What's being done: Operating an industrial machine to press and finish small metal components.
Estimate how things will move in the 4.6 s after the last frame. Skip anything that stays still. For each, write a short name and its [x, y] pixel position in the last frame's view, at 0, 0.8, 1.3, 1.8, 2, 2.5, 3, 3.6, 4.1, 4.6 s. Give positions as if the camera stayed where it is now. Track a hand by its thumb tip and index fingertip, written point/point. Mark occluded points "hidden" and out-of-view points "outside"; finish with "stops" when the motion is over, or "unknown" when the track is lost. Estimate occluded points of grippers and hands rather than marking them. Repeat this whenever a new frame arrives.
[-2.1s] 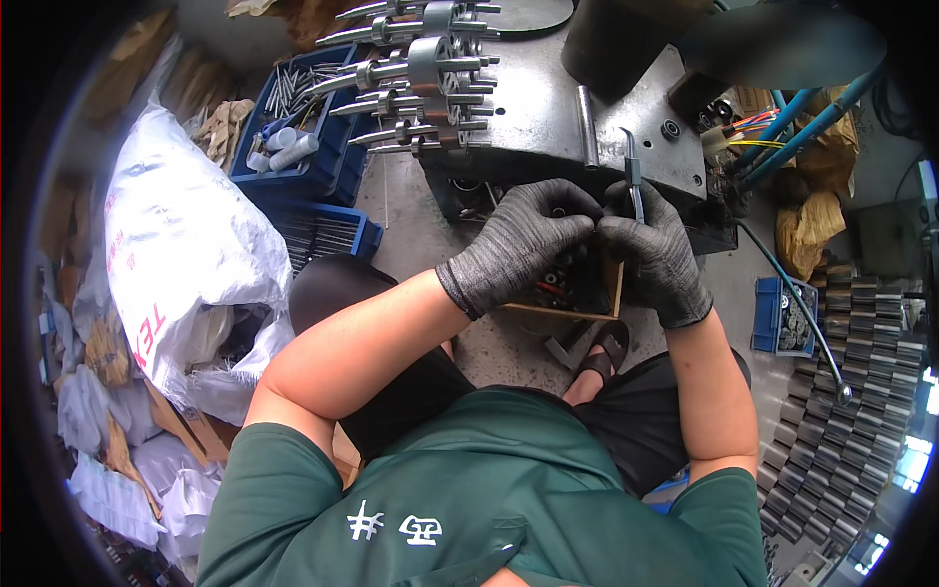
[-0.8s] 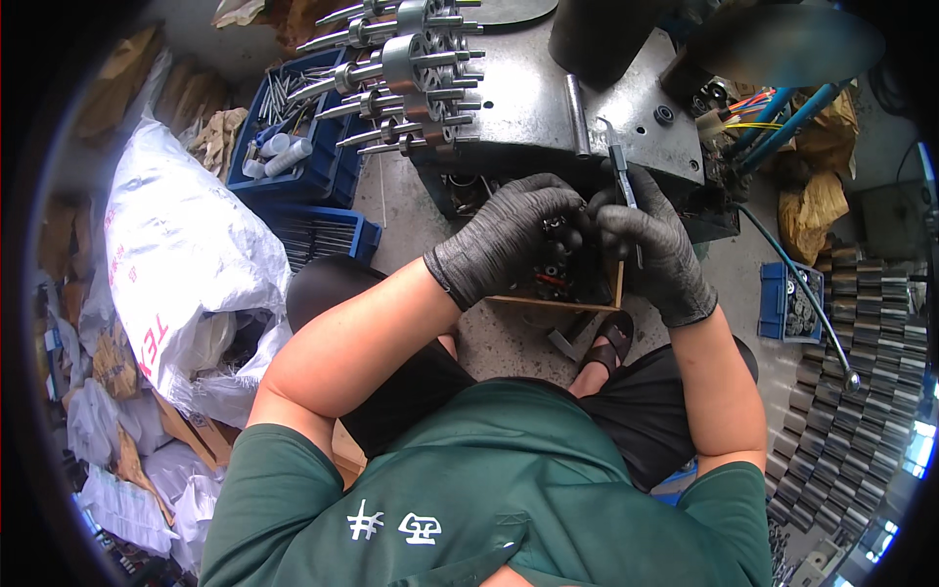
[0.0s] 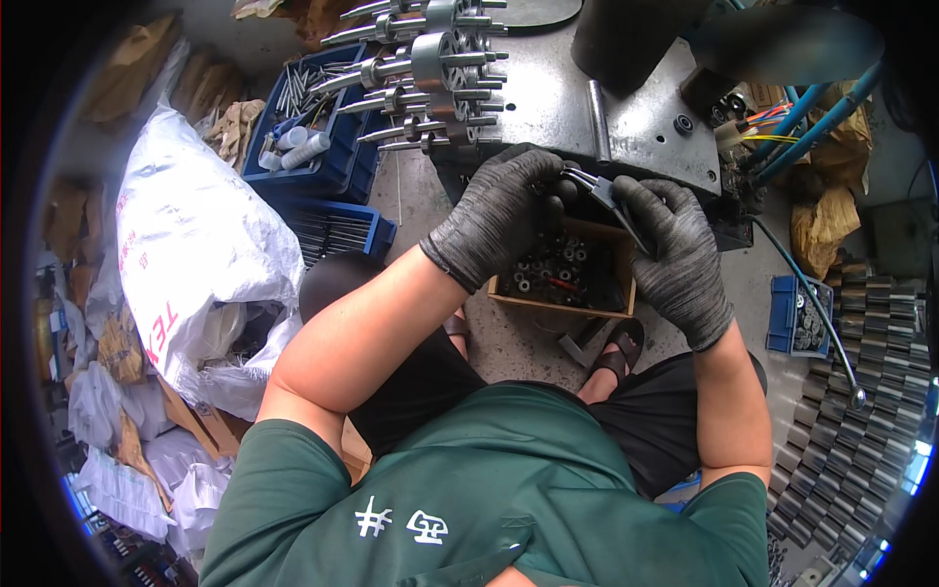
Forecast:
bent-nose circlip pliers: [607, 197] [544, 159] [533, 160] [527, 167] [507, 170] [620, 180] [646, 213] [643, 208] [637, 206] [611, 207]
bunch of small dark retaining rings: hidden hidden hidden hidden hidden hidden hidden [565, 255] [550, 232] [535, 208]
left hand: [553, 164]/[559, 166] [567, 241]/[577, 241] [570, 248]/[575, 253] [572, 233]/[582, 235] [560, 237]/[569, 228] [567, 210]/[570, 204] [582, 223]/[586, 215] [584, 244]/[596, 232] [600, 239]/[603, 237] [551, 180]/[556, 181]
right hand: [651, 241]/[623, 182] [544, 212]/[537, 161] [540, 209]/[533, 155] [522, 212]/[521, 157] [524, 206]/[506, 176] [610, 243]/[619, 182] [623, 257]/[629, 227] [614, 248]/[616, 216] [609, 242]/[614, 206] [646, 253]/[630, 191]

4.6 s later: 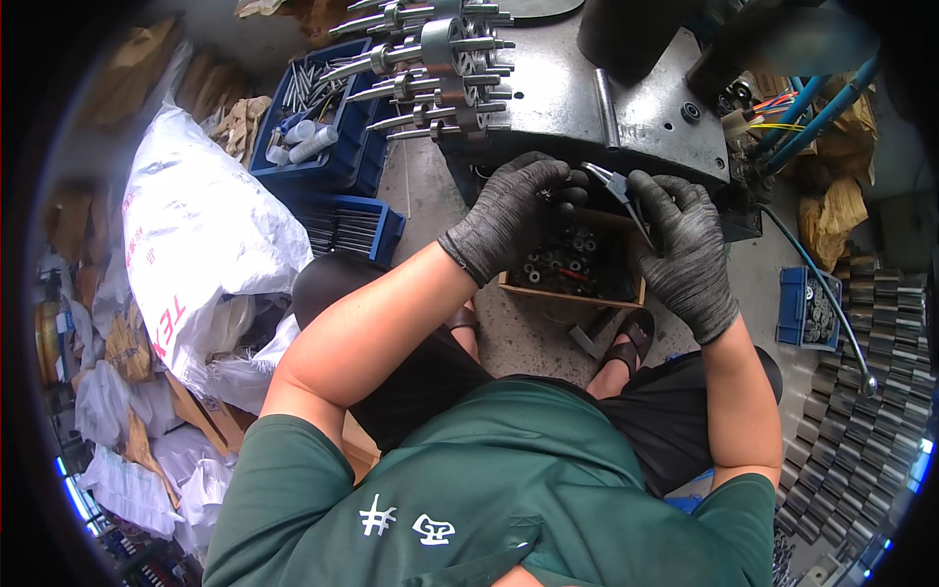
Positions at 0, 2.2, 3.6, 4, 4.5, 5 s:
bent-nose circlip pliers: [621, 191] [533, 128] [601, 154] [616, 194] [610, 198] [604, 150]
left hand: [560, 165]/[564, 167] [573, 200]/[584, 198] [557, 171]/[561, 172] [553, 163]/[556, 166] [560, 163]/[562, 170] [559, 166]/[564, 165]
right hand: [656, 237]/[638, 175] [537, 174]/[534, 121] [598, 212]/[601, 146] [654, 226]/[629, 175] [650, 227]/[621, 177] [618, 199]/[610, 143]

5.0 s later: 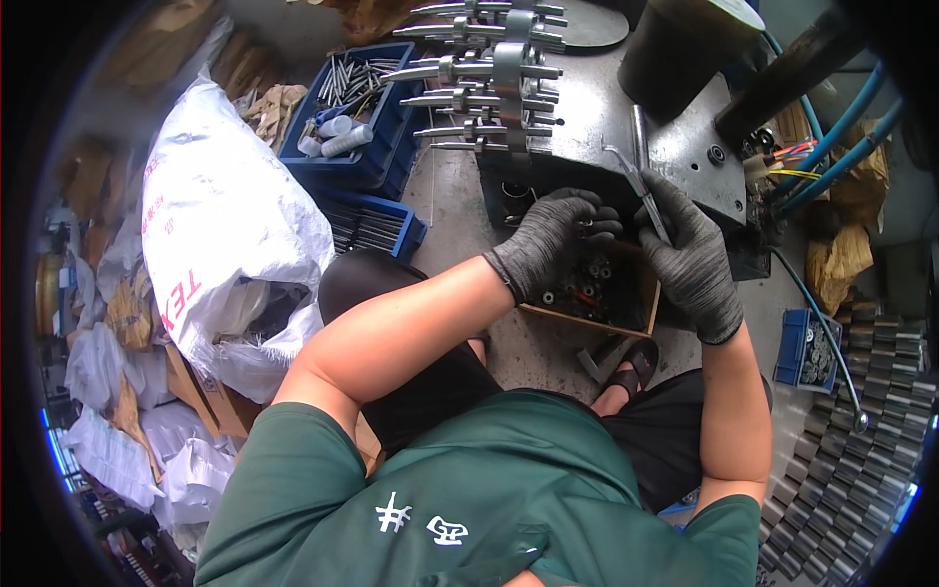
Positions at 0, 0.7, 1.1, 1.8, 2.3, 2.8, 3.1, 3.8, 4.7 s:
bent-nose circlip pliers: [638, 185] [602, 123] [595, 124] [669, 168] [679, 214] [673, 230] [672, 236] [652, 250] [626, 158]
bunch of small dark retaining rings: [584, 223] hidden hidden hidden hidden hidden hidden [589, 234] [592, 244]
left hand: [593, 195]/[597, 194] [603, 215]/[609, 215] [607, 225]/[611, 219] [614, 216]/[618, 209] [611, 213]/[610, 213] [620, 224]/[618, 209] [614, 222]/[614, 214] [607, 226]/[609, 222] [599, 231]/[609, 213]
right hand: [647, 233]/[644, 179] [609, 178]/[598, 118] [599, 178]/[593, 117] [639, 220]/[638, 188] [657, 266]/[675, 209] [658, 286]/[677, 224] [666, 291]/[687, 226] [682, 283]/[669, 234] [629, 203]/[625, 165]

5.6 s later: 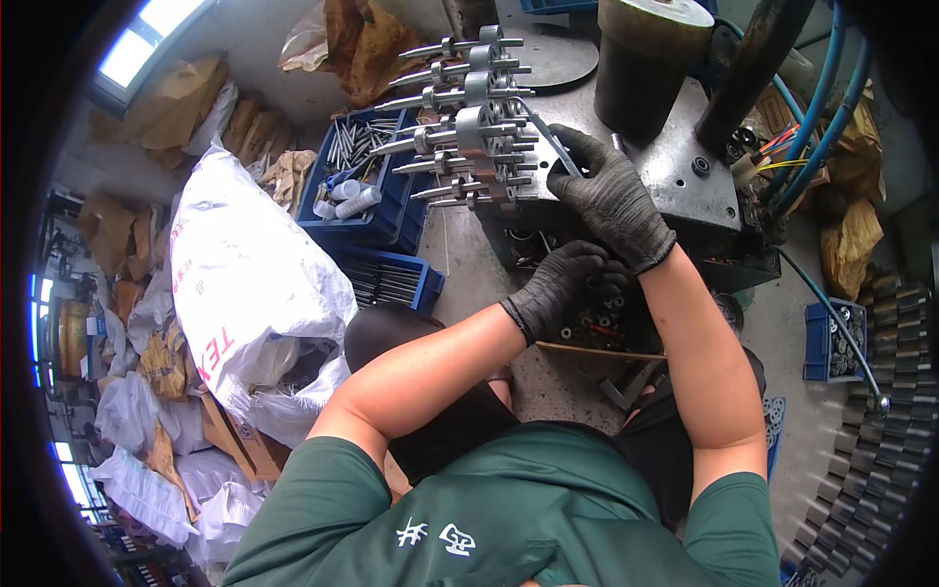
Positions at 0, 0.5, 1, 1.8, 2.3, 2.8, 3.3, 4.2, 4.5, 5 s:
bent-nose circlip pliers: [550, 139] [550, 142] [577, 140] [640, 260] [637, 261] [635, 243] [571, 170] [551, 163] [540, 167] [542, 164]
left hand: [603, 264]/[609, 255] [603, 260]/[609, 260] [604, 251]/[610, 244] [594, 237]/[598, 231] [591, 236]/[591, 237] [585, 227]/[590, 226] [606, 258]/[615, 250] [606, 287]/[617, 265] [592, 275]/[601, 260] [592, 255]/[603, 238]
right hand: [555, 179]/[551, 131] [539, 182]/[543, 143] [582, 175]/[561, 192] [670, 295]/[656, 242] [667, 288]/[652, 243] [666, 280]/[649, 227] [571, 214]/[567, 168] [544, 208]/[545, 156] [528, 214]/[527, 161] [526, 216]/[536, 168]

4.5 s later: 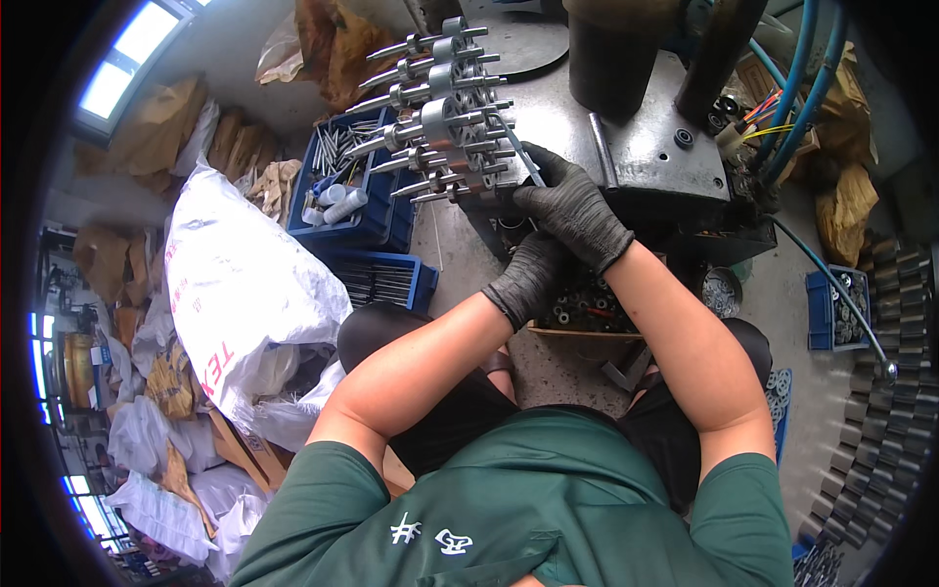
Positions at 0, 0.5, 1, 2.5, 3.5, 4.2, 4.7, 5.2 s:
bent-nose circlip pliers: [521, 153] [523, 150] [518, 151] [533, 154] [652, 217] [661, 224] [649, 216] [621, 237]
left hand: [585, 258]/[593, 242] [583, 237]/[593, 219] [599, 258]/[598, 222] [582, 238]/[583, 225] [621, 260]/[625, 256] [622, 253]/[629, 253] [612, 246]/[615, 245] [591, 237]/[583, 220]
right hand: [511, 200]/[507, 148] [510, 202]/[518, 154] [501, 201]/[516, 157] [515, 191]/[519, 169] [633, 267]/[637, 250] [635, 265]/[641, 243] [646, 272]/[642, 223] [666, 275]/[639, 225]

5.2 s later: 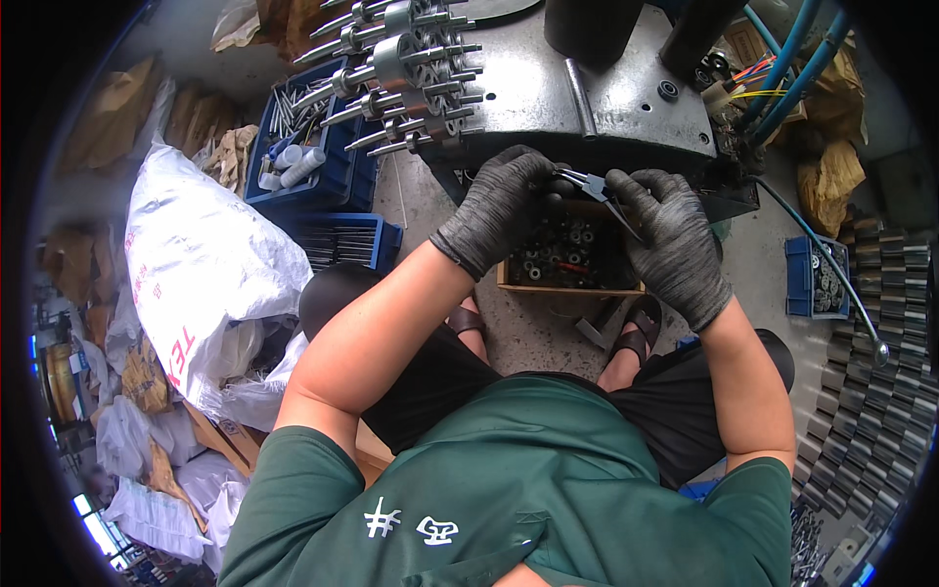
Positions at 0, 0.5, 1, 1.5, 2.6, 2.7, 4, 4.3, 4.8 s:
bent-nose circlip pliers: [596, 188] [593, 186] [591, 184] [577, 141] [504, 110] [504, 111] [510, 117] [583, 121] [587, 181]
left hand: [561, 187]/[551, 170] [551, 196]/[551, 180] [559, 183]/[549, 170] [547, 182]/[553, 173] [571, 225]/[581, 214] [572, 224]/[581, 214] [567, 213]/[569, 186] [545, 168]/[551, 164] [542, 190]/[544, 178]
right hand: [645, 230]/[616, 175] [642, 224]/[611, 172] [637, 220]/[609, 173] [592, 189]/[576, 139] [509, 151]/[498, 105] [504, 154]/[497, 110] [496, 144]/[496, 124] [575, 170]/[580, 122] [629, 214]/[603, 164]

